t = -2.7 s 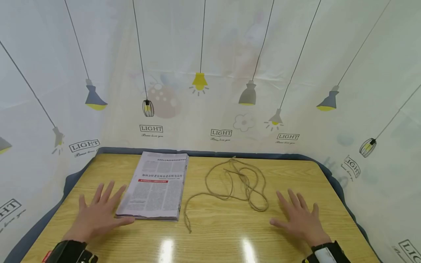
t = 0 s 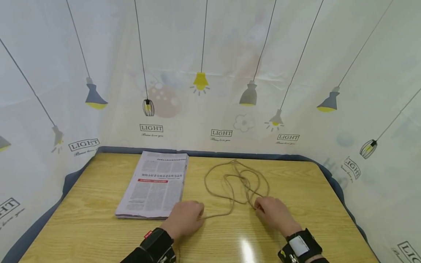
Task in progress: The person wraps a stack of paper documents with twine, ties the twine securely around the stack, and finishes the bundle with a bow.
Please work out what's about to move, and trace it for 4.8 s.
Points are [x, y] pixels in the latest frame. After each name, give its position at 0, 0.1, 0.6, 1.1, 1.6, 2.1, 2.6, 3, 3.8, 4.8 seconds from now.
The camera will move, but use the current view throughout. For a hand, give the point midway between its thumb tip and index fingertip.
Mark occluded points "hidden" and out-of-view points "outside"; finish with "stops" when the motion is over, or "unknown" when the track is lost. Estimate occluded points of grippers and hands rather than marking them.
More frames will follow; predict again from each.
brown jute twine: [238, 186] [238, 186] [238, 186] [238, 186] [241, 189] [249, 191] [241, 186] [237, 182] [231, 184] [220, 209]
left hand: [202, 214] [211, 212] [218, 220] [222, 215] [218, 208] [193, 181] [164, 194] [206, 188] [202, 190] [167, 189]
right hand: [253, 206] [253, 207] [246, 204] [234, 207] [248, 200] [282, 193] [293, 191] [251, 195] [261, 198] [265, 189]

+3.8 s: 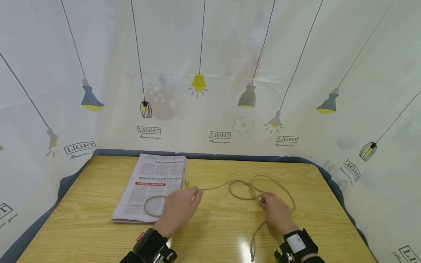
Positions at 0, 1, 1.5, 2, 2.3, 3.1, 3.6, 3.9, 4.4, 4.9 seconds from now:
brown jute twine: [230, 186] [219, 212] [226, 213] [222, 200] [221, 201] [224, 199] [220, 197] [219, 197] [217, 196] [219, 206]
left hand: [200, 194] [165, 193] [223, 210] [204, 200] [193, 198] [225, 203] [217, 202] [211, 200] [207, 199] [216, 211]
right hand: [260, 201] [265, 192] [247, 197] [270, 185] [273, 190] [240, 203] [256, 215] [288, 210] [288, 199] [244, 203]

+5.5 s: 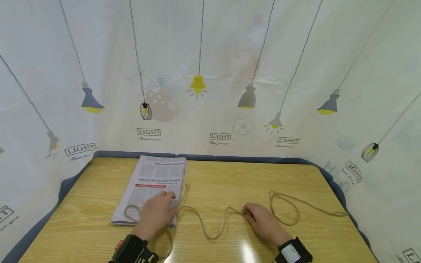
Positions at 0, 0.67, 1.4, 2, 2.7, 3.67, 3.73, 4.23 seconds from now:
brown jute twine: [216, 235] [213, 238] [213, 240] [215, 251] [215, 228] stops
left hand: [179, 201] [133, 211] unknown
right hand: [242, 211] [244, 212] [244, 210] [247, 209] [270, 213] [297, 216] stops

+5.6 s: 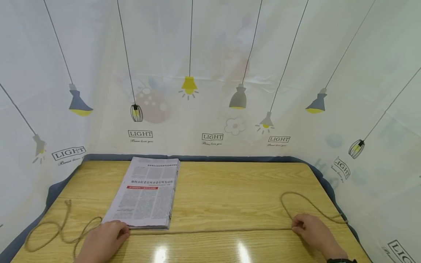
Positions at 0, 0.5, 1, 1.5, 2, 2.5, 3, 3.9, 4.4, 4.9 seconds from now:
left hand: [132, 231] [130, 232] [133, 236] [129, 236] [129, 233] [129, 231] [127, 232] [129, 206] [125, 186] [124, 194]
right hand: [289, 225] [291, 218] [268, 219] [276, 223] [283, 225] [292, 233] [292, 235] [253, 205] [203, 197] [175, 203]

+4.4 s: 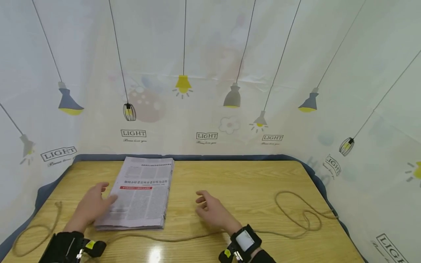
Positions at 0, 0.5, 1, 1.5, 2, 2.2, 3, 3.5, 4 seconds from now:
stack of newspapers: [137, 192] [136, 192] [137, 192] [138, 193] [138, 192] [138, 192] [147, 183] [161, 187] [173, 197]
left hand: [118, 187] [117, 195] [120, 202] [119, 201] [119, 201] [119, 201] [124, 189] [142, 184] [153, 180]
right hand: [198, 197] [170, 203] [167, 203] [160, 203] [150, 209] [153, 208] [169, 193] [188, 193] [202, 201]

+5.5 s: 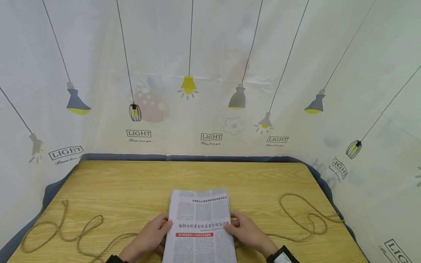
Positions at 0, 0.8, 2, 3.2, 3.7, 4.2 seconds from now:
left hand: [176, 218] [176, 215] [147, 225] [132, 200] [131, 186] [131, 196]
right hand: [223, 217] [227, 216] [244, 210] [256, 211] [253, 212] [250, 213]

